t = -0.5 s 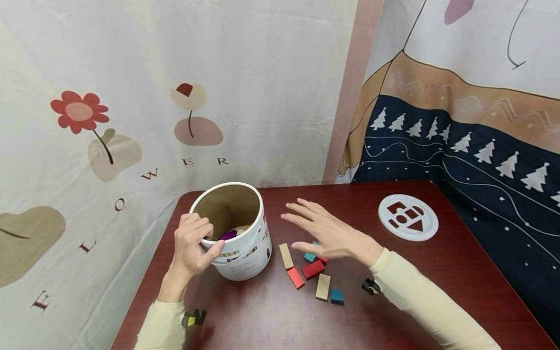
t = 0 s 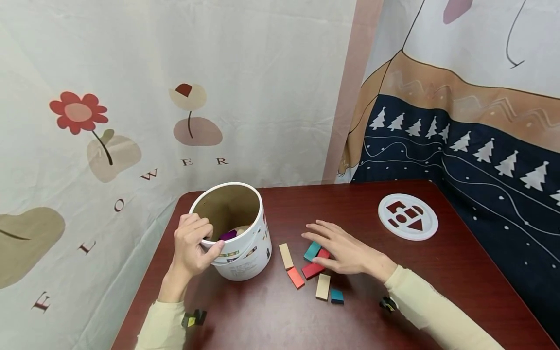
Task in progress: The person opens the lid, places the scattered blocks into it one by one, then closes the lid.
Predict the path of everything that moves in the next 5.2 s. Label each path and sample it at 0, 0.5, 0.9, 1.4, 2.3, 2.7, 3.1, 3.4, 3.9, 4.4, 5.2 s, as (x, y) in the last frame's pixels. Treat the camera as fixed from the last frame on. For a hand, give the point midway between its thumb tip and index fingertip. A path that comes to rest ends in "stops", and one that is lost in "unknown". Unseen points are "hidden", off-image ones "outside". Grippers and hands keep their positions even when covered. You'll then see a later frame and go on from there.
small red cube block: (324, 255) (324, 255) (323, 260) (325, 261) (314, 238) (297, 223) (278, 209) (264, 201) (241, 199) (228, 206) hidden
right hand: (301, 250) (311, 260) (313, 264) (314, 267) (302, 243) (285, 226) (266, 213) (251, 205) (227, 203) (214, 210) (212, 211)

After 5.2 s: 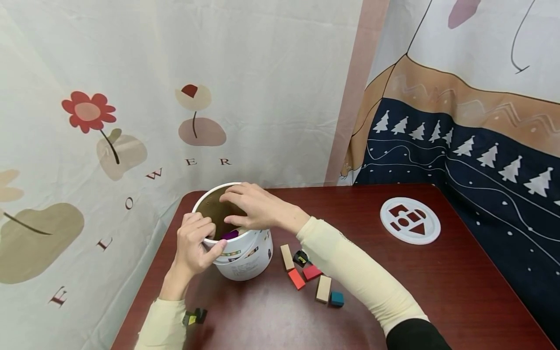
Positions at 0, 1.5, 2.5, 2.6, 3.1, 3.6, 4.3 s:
turquoise rectangular block: (313, 253) (313, 253) (313, 253) (313, 253) (312, 255) (314, 255) (316, 241)
right hand: (215, 211) (249, 213) (299, 244) (302, 246) (307, 256) (308, 257) (310, 244)

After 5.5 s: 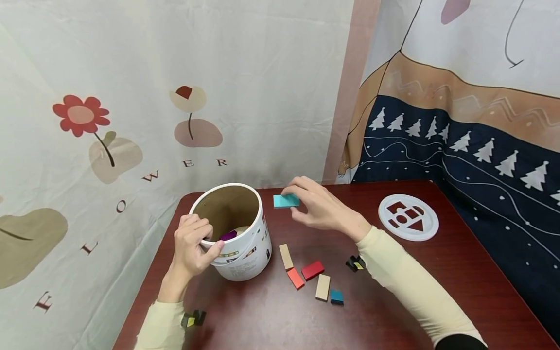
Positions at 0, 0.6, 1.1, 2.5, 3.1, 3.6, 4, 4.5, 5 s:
turquoise rectangular block: (286, 200) (252, 194) (228, 199) hidden hidden hidden hidden hidden hidden
right hand: (280, 203) (247, 196) (223, 201) (209, 212) (224, 214) (256, 220) (284, 232) (297, 255) (296, 272)

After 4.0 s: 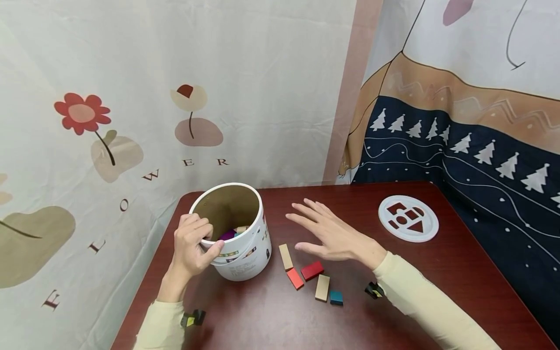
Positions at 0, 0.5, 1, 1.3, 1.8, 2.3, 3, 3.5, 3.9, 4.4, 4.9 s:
crimson rectangular block: (312, 270) (312, 270) (312, 270) (308, 273) (309, 273) (311, 269) (309, 242) (300, 227) (287, 217) (268, 206) (241, 201)
right hand: (285, 232) (297, 255) (296, 272) (297, 276) (301, 276) (303, 271) (299, 245) (290, 230) (276, 220) (256, 208) (231, 203)

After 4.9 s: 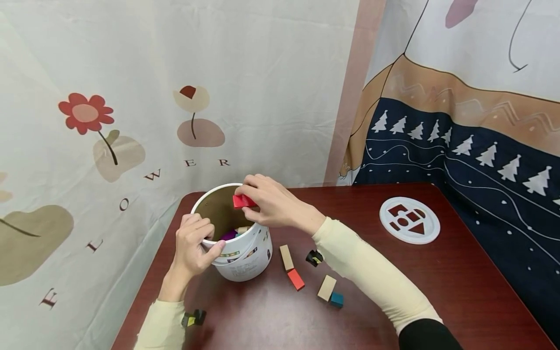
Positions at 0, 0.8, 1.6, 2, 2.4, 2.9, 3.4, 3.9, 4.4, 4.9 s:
crimson rectangular block: (244, 201) (225, 203) hidden hidden hidden hidden hidden hidden hidden hidden
right hand: (233, 203) (213, 204) (207, 206) unknown

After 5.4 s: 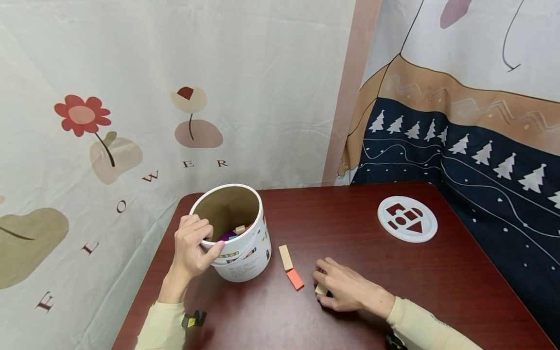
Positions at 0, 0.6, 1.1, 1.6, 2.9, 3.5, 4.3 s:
plain wooden rectangular block: (321, 289) (313, 258) (301, 235) (284, 220) (229, 208) hidden hidden
right hand: (311, 291) (302, 261) (290, 239) (272, 222) (217, 211) (209, 210) (214, 216)

